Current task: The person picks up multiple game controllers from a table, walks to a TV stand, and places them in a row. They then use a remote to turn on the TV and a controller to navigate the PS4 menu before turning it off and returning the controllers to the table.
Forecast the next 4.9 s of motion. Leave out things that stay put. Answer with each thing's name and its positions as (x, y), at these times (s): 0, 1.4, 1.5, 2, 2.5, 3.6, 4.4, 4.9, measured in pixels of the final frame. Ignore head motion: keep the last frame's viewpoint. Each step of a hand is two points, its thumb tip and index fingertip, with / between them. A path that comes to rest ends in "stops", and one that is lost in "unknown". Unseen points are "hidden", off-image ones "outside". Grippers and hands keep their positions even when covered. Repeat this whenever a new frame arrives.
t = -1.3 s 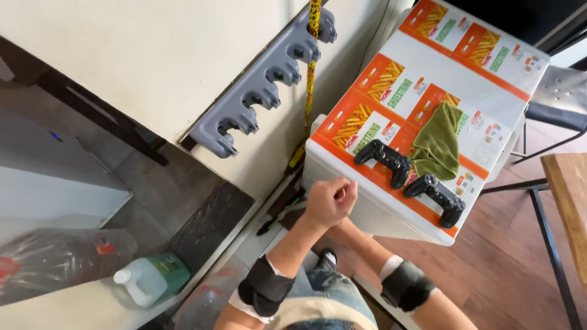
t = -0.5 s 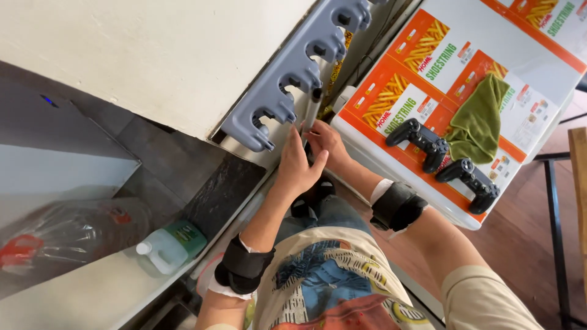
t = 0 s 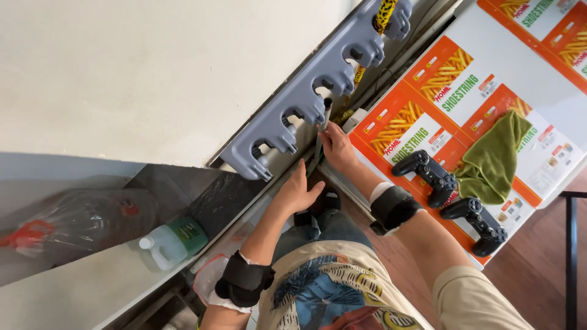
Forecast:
grey-handled broom: (320, 139) (291, 145) (290, 145) (275, 167) (274, 159) (298, 170) hidden hidden
black game controller: (427, 174) (427, 174) (427, 174) (427, 174) (427, 174) (427, 174) (468, 171) (553, 163)
black game controller: (477, 222) (477, 222) (477, 222) (477, 222) (477, 222) (471, 221) (520, 231) (585, 238)
left hand: (322, 185)/(299, 160) (295, 173)/(280, 156) (293, 170)/(276, 152) (283, 168)/(275, 172) (282, 162)/(274, 161) (408, 178)/(410, 145) (452, 167)/(469, 149) (538, 168)/(545, 151)
right hand: (321, 134)/(320, 123) (289, 154)/(287, 139) (284, 167)/(281, 152) (281, 177)/(275, 164) (316, 191)/(316, 177) (477, 245)/(490, 243) (535, 245)/(542, 231) outside

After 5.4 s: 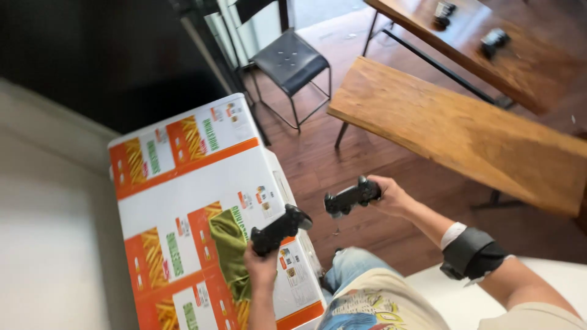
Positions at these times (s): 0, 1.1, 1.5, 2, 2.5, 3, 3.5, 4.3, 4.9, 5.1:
black game controller: (279, 230) (393, 119) (508, 106) outside outside outside outside outside outside outside
black game controller: (352, 196) (521, 118) outside outside outside outside outside outside outside outside
left hand: (277, 242)/(265, 232) (388, 133)/(379, 126) (491, 111)/(490, 106) outside outside outside outside outside outside outside
right hand: (365, 201)/(360, 189) (515, 134)/(519, 128) (581, 180)/outside outside outside outside outside outside outside outside

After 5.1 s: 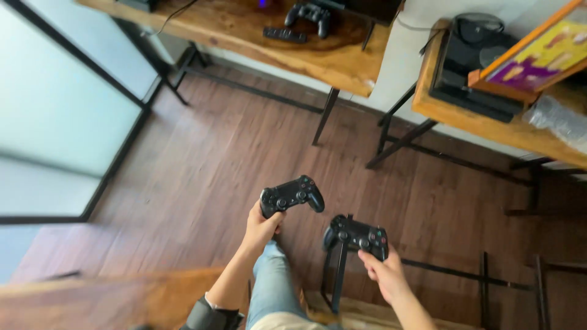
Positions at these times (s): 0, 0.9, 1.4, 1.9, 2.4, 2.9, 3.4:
black game controller: (290, 195) (234, 66) (222, 30) (220, 10) (226, 13) (222, 9) (222, 9)
black game controller: (358, 236) (316, 128) (286, 33) (274, 22) (278, 41) (267, 13) (267, 10)
left hand: (283, 215)/(278, 206) (213, 76)/(212, 55) (214, 37)/(212, 31) (213, 16)/(212, 10) (215, 17)/(211, 5) (213, 14)/(206, 1) (212, 14)/(205, 6)
right hand: (360, 257)/(367, 247) (319, 137)/(329, 125) (289, 37)/(297, 34) (278, 25)/(284, 23) (281, 43)/(301, 44) (273, 15)/(285, 14) (274, 14)/(290, 9)

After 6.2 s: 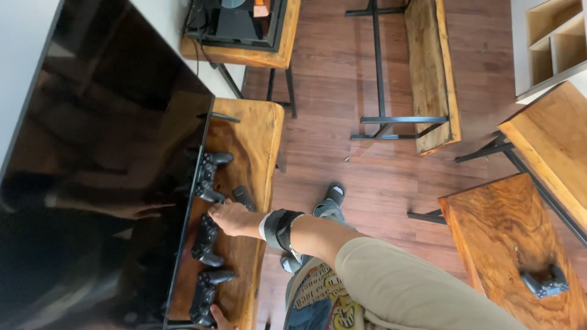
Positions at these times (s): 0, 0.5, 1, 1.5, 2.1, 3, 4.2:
black game controller: (205, 293) (206, 296) (203, 295) (203, 295) hidden hidden (208, 271)
black game controller: (206, 238) (208, 236) (208, 236) (208, 236) hidden hidden (204, 224)
black remote control: (244, 199) (248, 210) stops
left hand: (215, 304)/(203, 318) (214, 305)/(203, 328) (227, 289)/(207, 328) (268, 220)/(262, 226) (332, 204)/(320, 204) (505, 283)/(493, 277) (222, 288)/(194, 306)
right hand: (225, 224)/(212, 211) (249, 192)/(243, 182) (285, 163)/(280, 158) (367, 158)/(365, 154) (431, 311)/(431, 313) outside (229, 207)/(216, 187)

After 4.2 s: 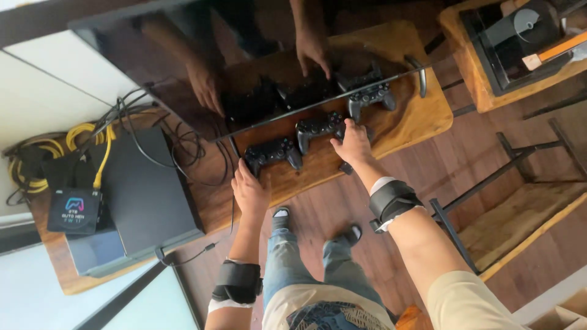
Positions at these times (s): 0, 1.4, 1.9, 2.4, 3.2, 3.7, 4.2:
black game controller: (271, 154) outside outside outside outside outside outside
black game controller: (320, 127) outside outside outside outside outside outside
left hand: (268, 177)/(241, 161) outside outside/(582, 66) outside outside outside outside
right hand: (333, 140)/(347, 118) outside outside outside outside outside outside

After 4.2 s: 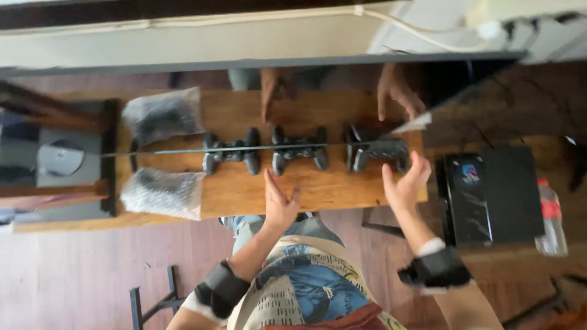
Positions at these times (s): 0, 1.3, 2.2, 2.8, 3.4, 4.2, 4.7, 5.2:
left hand: (294, 188)/(262, 171) outside outside outside outside outside outside outside
right hand: (382, 168)/(412, 153) outside outside outside outside outside outside unknown

